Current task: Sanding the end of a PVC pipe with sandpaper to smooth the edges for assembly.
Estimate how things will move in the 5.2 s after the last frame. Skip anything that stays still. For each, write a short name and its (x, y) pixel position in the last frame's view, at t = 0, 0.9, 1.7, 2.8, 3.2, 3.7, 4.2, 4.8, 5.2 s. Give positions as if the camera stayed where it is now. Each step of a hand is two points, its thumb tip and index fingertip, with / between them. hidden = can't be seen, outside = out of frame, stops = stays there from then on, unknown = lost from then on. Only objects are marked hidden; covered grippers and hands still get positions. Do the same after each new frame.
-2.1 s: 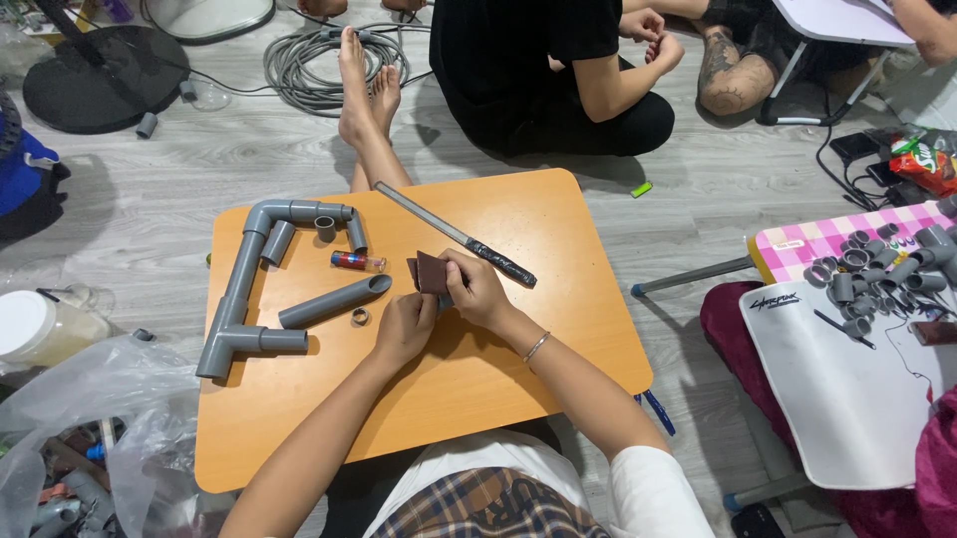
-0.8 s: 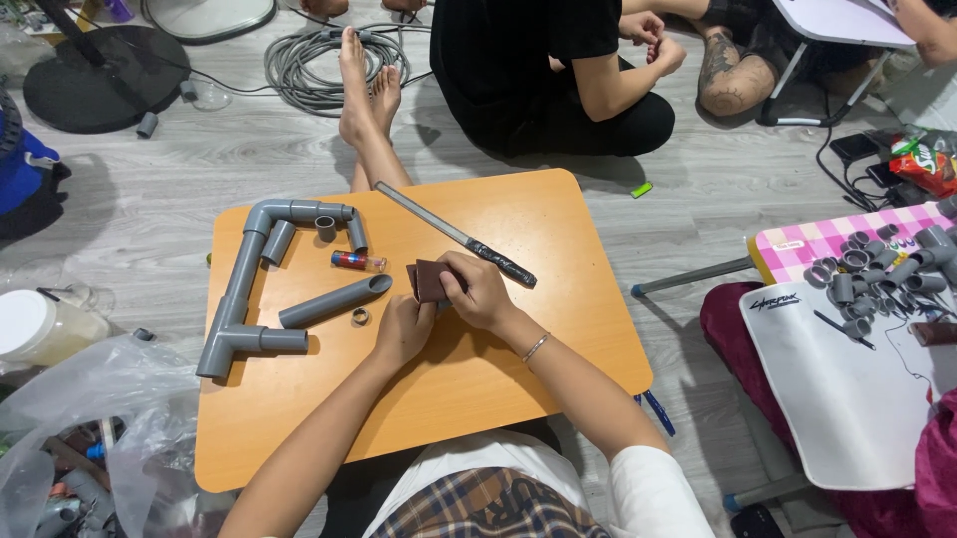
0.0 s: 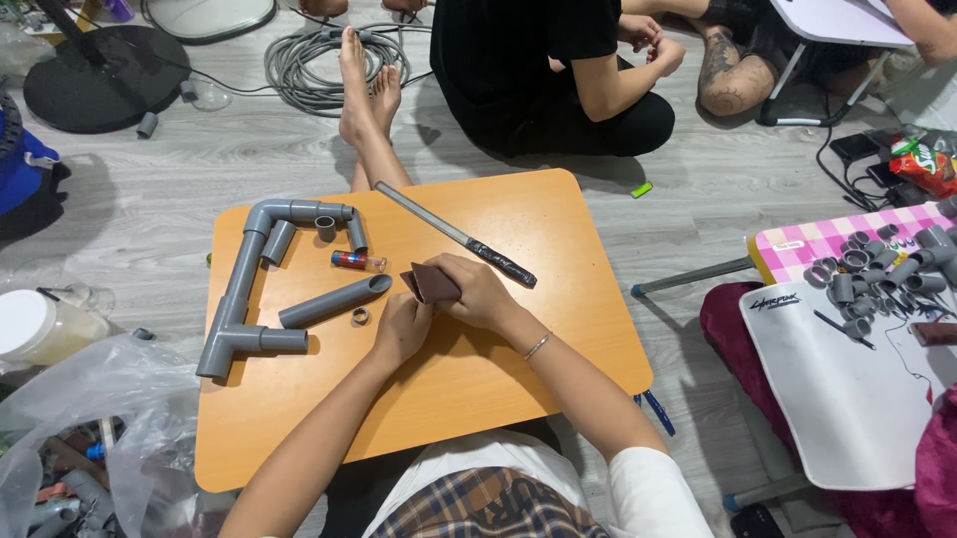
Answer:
folded brown sandpaper: (432, 284) (431, 296) (429, 303) (444, 298) (450, 281) (444, 301) (451, 277) stops
left hand: (425, 289)/(420, 322) (435, 302)/(416, 324) (443, 295)/(431, 321) (426, 282)/(438, 315) (430, 285)/(419, 318) (425, 279)/(435, 317) (434, 286)/(425, 312) (427, 284)/(418, 318) (425, 284)/(416, 320)
right hand: (423, 301)/(424, 269) (422, 311)/(414, 279) (422, 292)/(414, 265) (426, 278)/(422, 266) stops

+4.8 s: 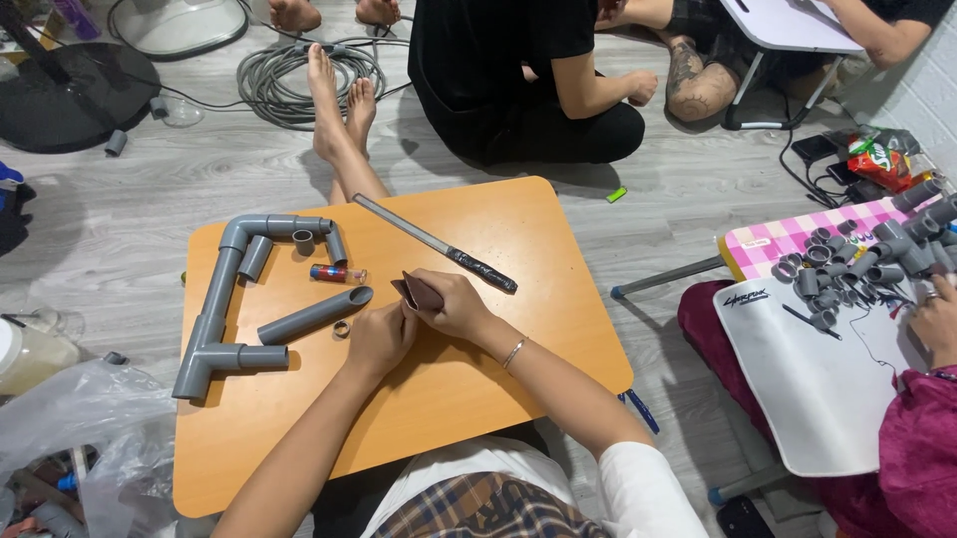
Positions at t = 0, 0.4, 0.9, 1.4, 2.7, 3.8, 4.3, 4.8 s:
folded brown sandpaper: (422, 293) (422, 291) (422, 291) (423, 288) (427, 266) stops
right hand: (405, 301)/(408, 289) (404, 301)/(408, 288) (408, 296)/(409, 290) (407, 290)/(412, 298) (409, 281)/(394, 274) stops

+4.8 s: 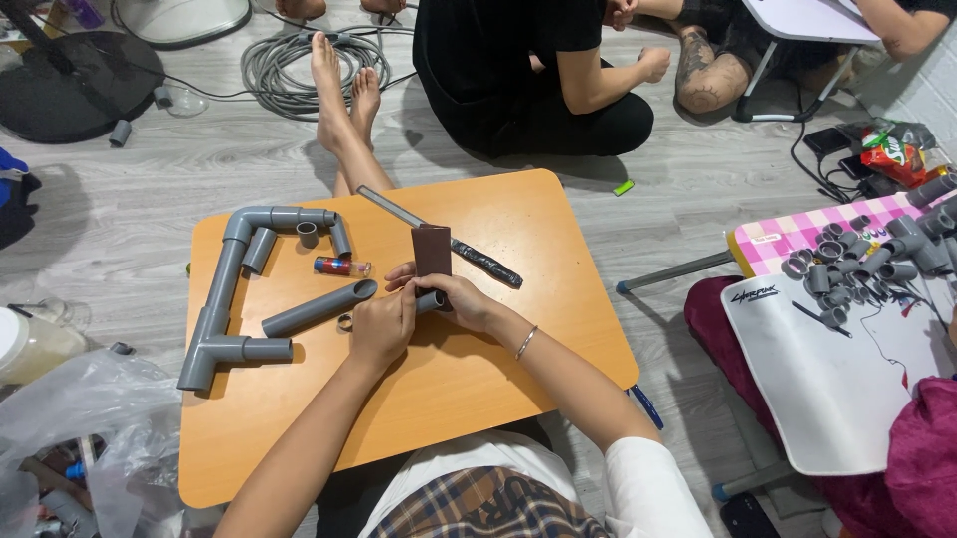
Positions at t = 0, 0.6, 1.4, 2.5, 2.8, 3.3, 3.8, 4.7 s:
folded brown sandpaper: (432, 254) (592, 360) hidden (457, 254) (422, 278) (423, 274) (422, 267) (414, 293)
right hand: (418, 277)/(395, 272) (557, 298)/(546, 286) (606, 429)/(599, 442) (443, 267)/(446, 229) (408, 301)/(406, 260) (414, 283)/(410, 268) (415, 273)/(413, 270) (404, 301)/(400, 267)

